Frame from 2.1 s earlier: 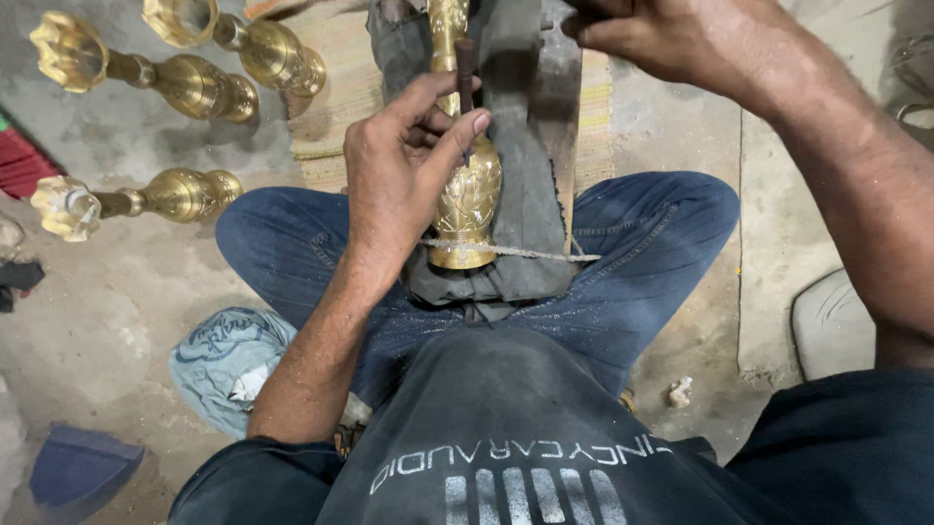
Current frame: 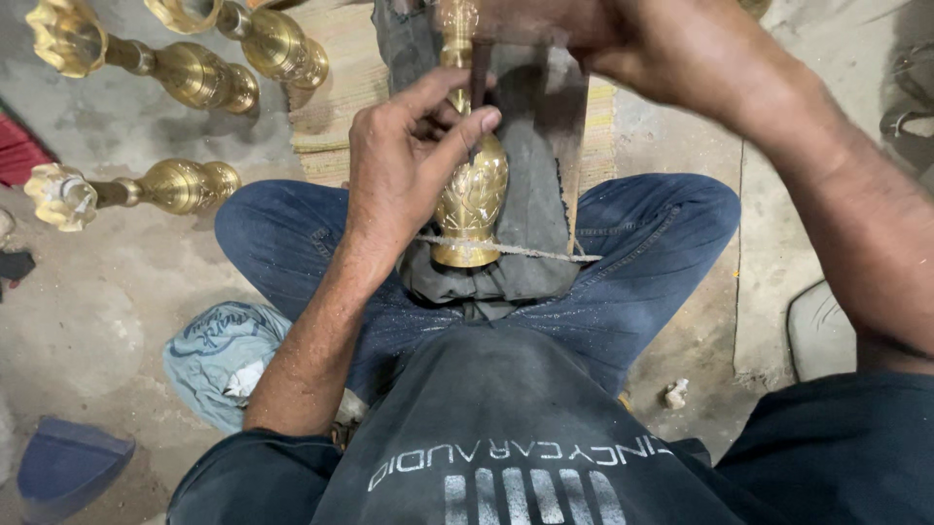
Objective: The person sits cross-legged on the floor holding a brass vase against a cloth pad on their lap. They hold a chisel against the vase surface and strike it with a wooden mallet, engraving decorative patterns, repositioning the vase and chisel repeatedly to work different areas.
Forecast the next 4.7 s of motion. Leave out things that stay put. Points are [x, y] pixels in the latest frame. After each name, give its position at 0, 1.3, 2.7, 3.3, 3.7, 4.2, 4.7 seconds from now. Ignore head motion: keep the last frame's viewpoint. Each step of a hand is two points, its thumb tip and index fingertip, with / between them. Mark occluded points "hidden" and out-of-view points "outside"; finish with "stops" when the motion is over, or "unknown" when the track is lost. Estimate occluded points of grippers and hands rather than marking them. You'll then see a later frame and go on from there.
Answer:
wooden block mallet: [547, 20] hidden hidden [555, 11] [562, 12] [621, 14] [565, 29]

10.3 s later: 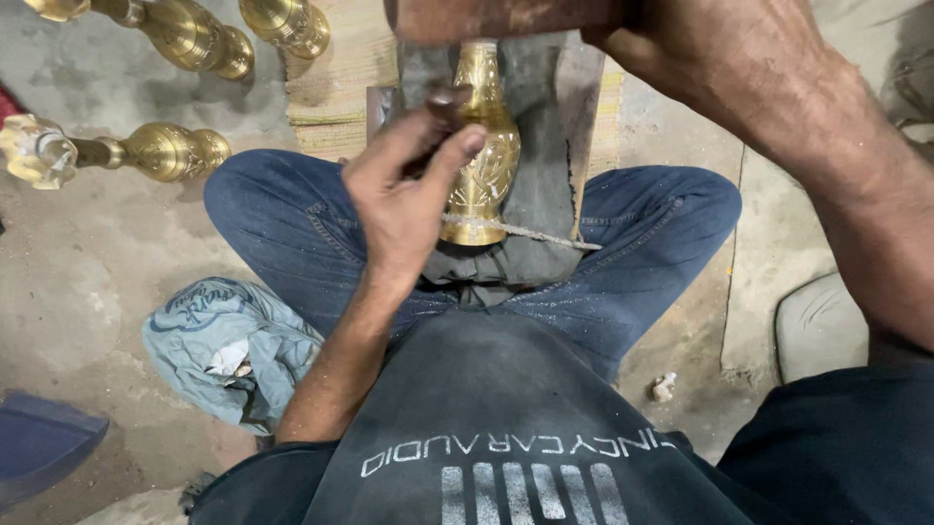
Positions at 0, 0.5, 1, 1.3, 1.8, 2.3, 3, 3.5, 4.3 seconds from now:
engraved brass vase: [483, 122] [483, 122] [483, 122] [483, 122] [469, 126] [468, 140] stops
dark metal chisel: [438, 120] [459, 114] [461, 111] [465, 118] [362, 100] [447, 81] [500, 108] stops
wooden block mallet: [518, 15] [517, 28] [515, 42] [515, 51] [478, 70] [475, 72] [597, 84] [600, 78] [597, 85]
left hand: [466, 137]/[449, 107] [478, 139]/[462, 105] [480, 134]/[458, 100] [476, 141]/[461, 109] [388, 114]/[372, 72] [466, 109]/[457, 55] [494, 136]/[499, 86] [495, 137]/[500, 88] [500, 140]/[509, 84]

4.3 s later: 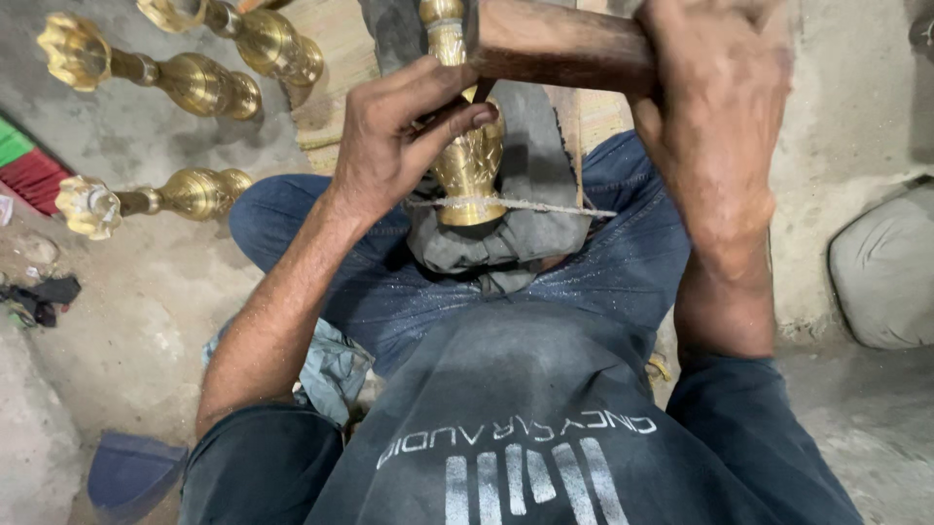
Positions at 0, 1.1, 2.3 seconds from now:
dark metal chisel: [480, 93] [490, 78] [488, 70]
wooden block mallet: [572, 47] [660, 5] [641, 8]
right hand: [645, 73]/[653, 11] [603, 31]/[642, 34] [604, 41]/[654, 45]

